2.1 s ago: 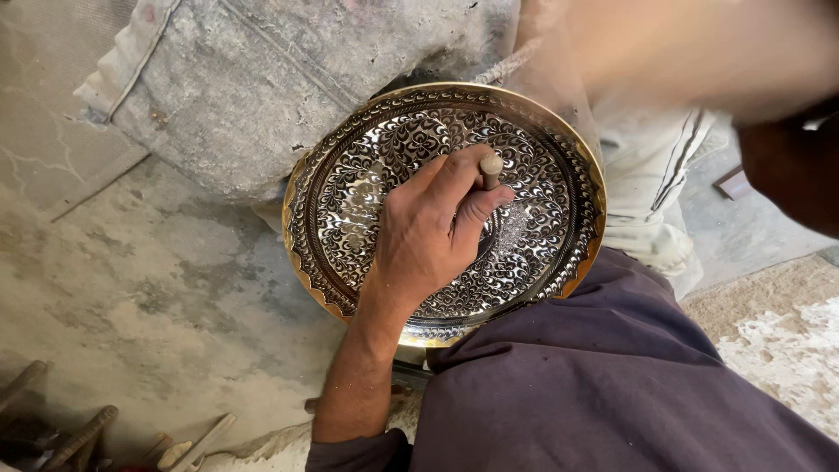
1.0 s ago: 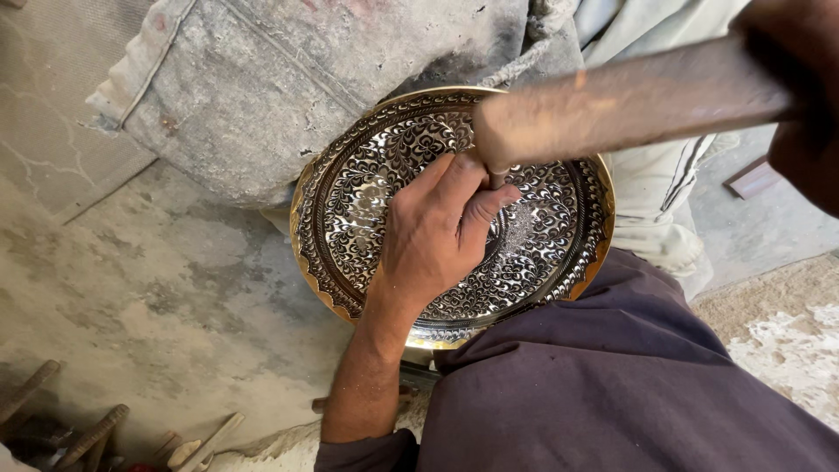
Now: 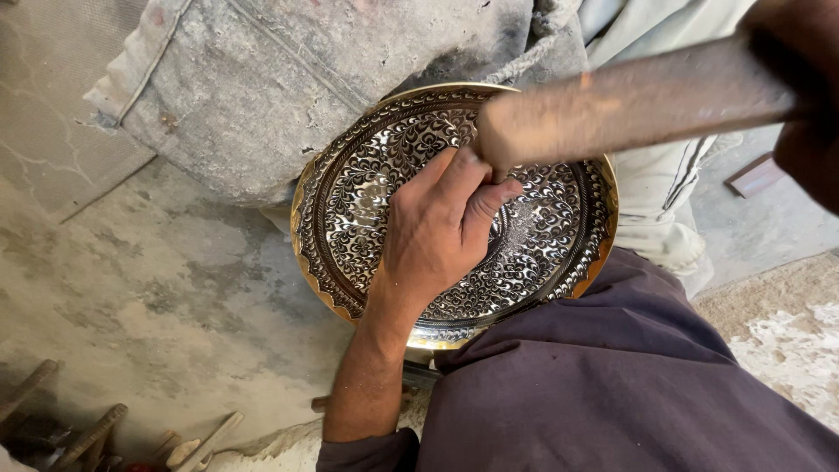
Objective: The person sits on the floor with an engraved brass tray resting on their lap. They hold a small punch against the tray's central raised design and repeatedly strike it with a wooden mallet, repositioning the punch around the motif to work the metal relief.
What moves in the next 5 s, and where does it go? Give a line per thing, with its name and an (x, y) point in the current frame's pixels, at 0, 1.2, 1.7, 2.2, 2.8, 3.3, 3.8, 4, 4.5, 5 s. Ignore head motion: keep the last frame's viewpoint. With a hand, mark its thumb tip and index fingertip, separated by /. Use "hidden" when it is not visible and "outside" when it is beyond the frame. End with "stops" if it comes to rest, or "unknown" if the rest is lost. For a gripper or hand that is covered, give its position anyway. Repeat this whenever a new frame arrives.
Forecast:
small punch: (498, 176) (498, 172) (485, 166) (485, 168) (482, 140) (479, 131) (476, 129) (474, 128) (453, 136) (456, 141)
wooden mallet stick: (684, 89) (683, 108) (743, 40) (675, 71) (705, 22) (664, 23) (662, 31) (713, 41) outside outside
left hand: (516, 183)/(505, 145) (515, 176)/(501, 152) (507, 182)/(491, 151) (506, 179)/(484, 157) (497, 159)/(486, 130) (496, 149)/(483, 127) (494, 146)/(482, 124) (490, 141)/(477, 135) (480, 149)/(463, 139) (480, 151)/(462, 142)
right hand: (778, 112)/(747, 47) (791, 119)/(746, 54) (763, 119)/(731, 56) (732, 107)/(710, 40) (708, 72)/outside (701, 49)/outside (703, 61)/outside (718, 58)/outside (678, 59)/outside (723, 6)/outside

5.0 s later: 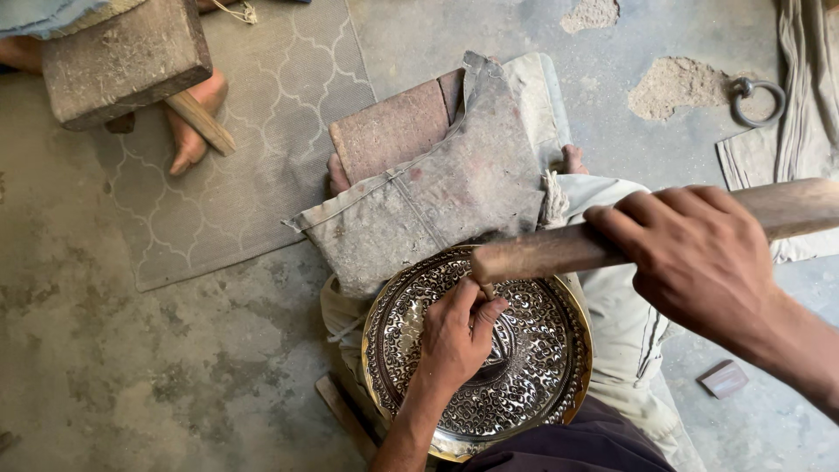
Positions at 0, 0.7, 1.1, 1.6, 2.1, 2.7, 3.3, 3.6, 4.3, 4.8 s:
engraved round brass tray: (476, 353) (476, 353) (476, 353) (476, 353) (476, 353) (476, 353) (476, 353) (476, 353) (484, 326) (480, 314)
small punch: (486, 290) (487, 285) (489, 287) (485, 281) (485, 285) (485, 288) (486, 283) (488, 293) (373, 383) (372, 358)
wooden mallet stick: (662, 233) (628, 215) (662, 234) (647, 237) (646, 242) (629, 259) (632, 261) (649, 275) (614, 191) (566, 308)
left hand: (503, 299)/(490, 292) (504, 297)/(492, 290) (503, 296)/(491, 287) (501, 295)/(490, 285) (498, 295)/(490, 284) (498, 296)/(492, 274) (499, 297)/(491, 288) (494, 295)/(490, 286) (396, 390)/(379, 378) (388, 360)/(382, 357)
right hand: (650, 243)/(607, 206) (629, 243)/(613, 193) (652, 235)/(617, 208) (637, 243)/(605, 207) (635, 248)/(596, 208) (643, 270)/(615, 221) (662, 267)/(628, 238) (665, 283)/(633, 247) (556, 233)/(557, 200) (539, 348)/(531, 297)

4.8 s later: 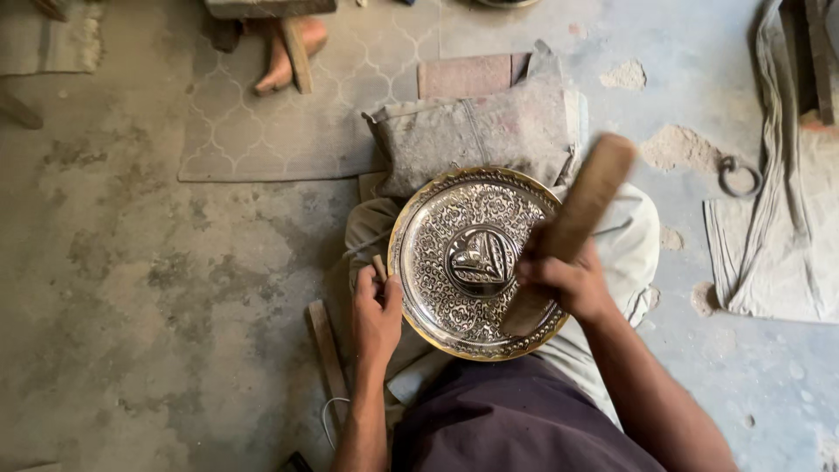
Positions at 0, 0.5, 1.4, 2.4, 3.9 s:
small punch: (380, 269) (378, 213) (388, 218) (466, 237) (451, 256)
wooden mallet stick: (568, 236) (622, 295) (642, 284) (593, 231) (567, 221)
left hand: (395, 273)/(388, 273) (391, 218)/(374, 206) (404, 234)/(385, 222) (470, 253)/(465, 223) (462, 262)/(450, 248)
right hand: (538, 265)/(540, 226) (598, 265)/(603, 268) (615, 265)/(620, 271) (615, 245)/(596, 193) (590, 222)/(558, 193)

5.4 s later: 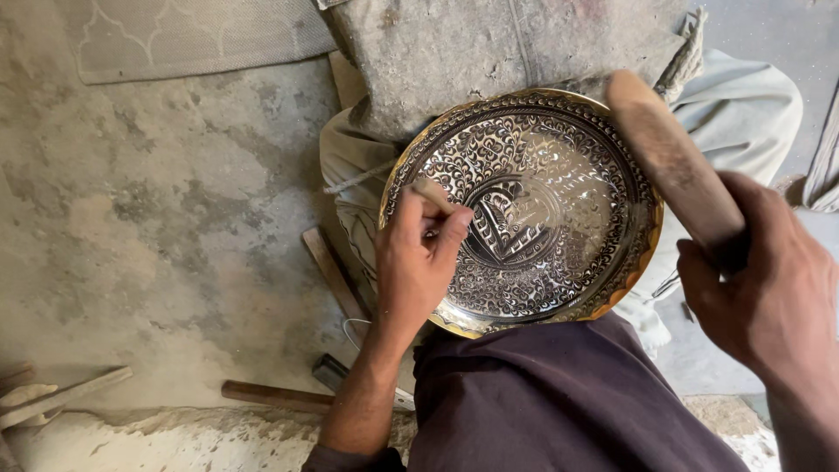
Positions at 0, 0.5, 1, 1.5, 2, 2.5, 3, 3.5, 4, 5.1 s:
small punch: (437, 198) (449, 200) (454, 203) (510, 216) (545, 255) (535, 218) (499, 205) (457, 217) (466, 206) (457, 226)
wooden mallet stick: (697, 190) (609, 113) (602, 153) (639, 227) (684, 307) (721, 272) (670, 201) (592, 185) (609, 171) (589, 183)
left hand: (467, 212)/(449, 198) (476, 213)/(452, 208) (481, 218)/(459, 205) (494, 229)/(510, 199) (502, 244)/(538, 243) (503, 233)/(532, 208) (486, 226)/(497, 202) (477, 222)/(455, 221) (483, 213)/(464, 198) (477, 227)/(457, 229)
right hand: (688, 248)/(721, 179) (622, 183)/(618, 69) (651, 201)/(623, 100) (679, 253)/(677, 180) (659, 332)/(705, 285) (677, 310)/(723, 267) (662, 253)/(674, 194) (625, 184)/(585, 123) (678, 182)/(640, 103) (610, 199)/(573, 139)

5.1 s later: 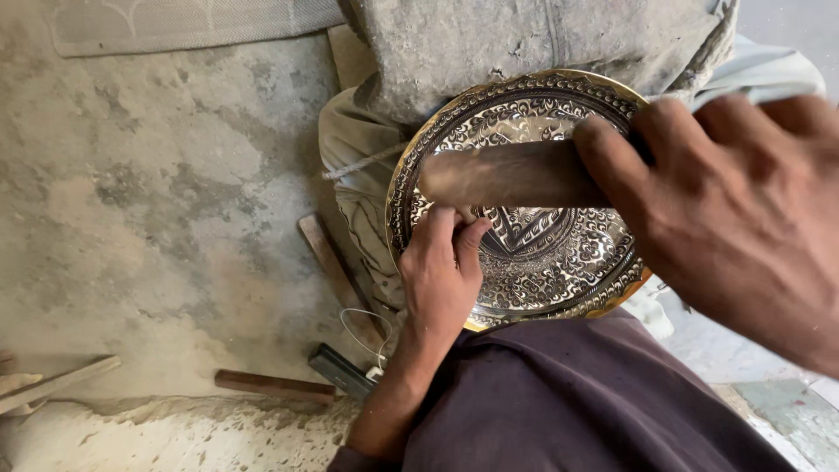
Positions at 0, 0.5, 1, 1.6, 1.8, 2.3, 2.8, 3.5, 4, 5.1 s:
small punch: (465, 215) (465, 218) (469, 203) (534, 214) (530, 220) (457, 215) (497, 207) (570, 242) (549, 223) (476, 216)
wooden mallet stick: (610, 172) (597, 177) (601, 128) (669, 258) (661, 245) (647, 165) (685, 139) (661, 289) (749, 279) (606, 162)
left hand: (487, 217)/(465, 218) (489, 220)/(467, 224) (498, 213)/(476, 207) (497, 227)/(538, 209) (502, 223)/(525, 205) (488, 222)/(467, 225) (508, 224)/(501, 201) (533, 246)/(554, 233) (517, 235)/(551, 208) (495, 224)/(474, 218)
right hand: (632, 189)/(595, 124) (647, 192)/(608, 123) (658, 185)/(650, 80) (690, 291)/(709, 239) (704, 276)/(697, 214) (685, 186)/(644, 110) (694, 218)/(677, 138) (674, 328)/(696, 278) (687, 298)/(713, 268) (667, 200)/(634, 105)

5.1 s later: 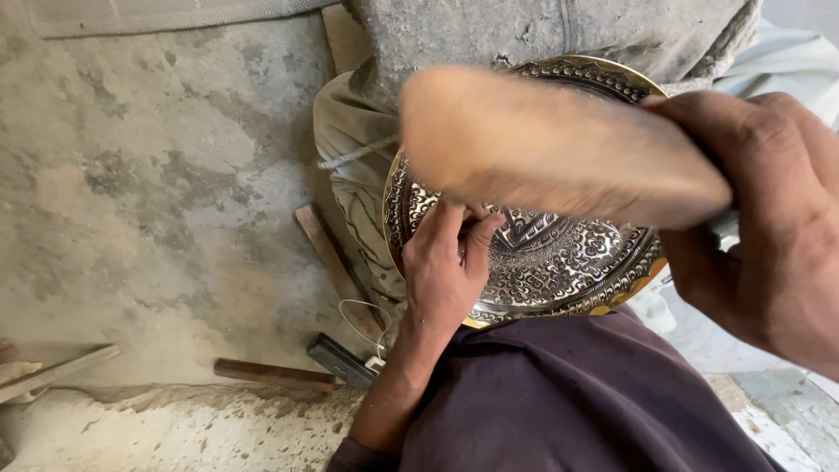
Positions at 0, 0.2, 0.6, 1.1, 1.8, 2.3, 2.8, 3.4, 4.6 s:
small punch: (477, 210) (480, 209) (506, 203) (489, 216) (469, 232) (475, 218) (489, 218) (488, 219) hidden
wooden mallet stick: (616, 157) (656, 177) (730, 115) (586, 178) (664, 166) (673, 167) (684, 137) (649, 105) (660, 187)
left hand: (496, 218)/(475, 211) (505, 221)/(486, 203) (513, 224)/(508, 190) (494, 225)/(468, 222) (495, 231)/(472, 217) (502, 226)/(478, 202) (516, 231)/(493, 214) (514, 228)/(491, 215) (514, 231)/(490, 226)
right hand: (680, 198)/(650, 96) (730, 194)/(667, 129) (733, 189)/(741, 110) (623, 169)/(565, 124) (589, 187)/(545, 138) (724, 180)/(695, 110) (716, 160)/(665, 88) (675, 167)/(641, 77) (710, 188)/(654, 120)

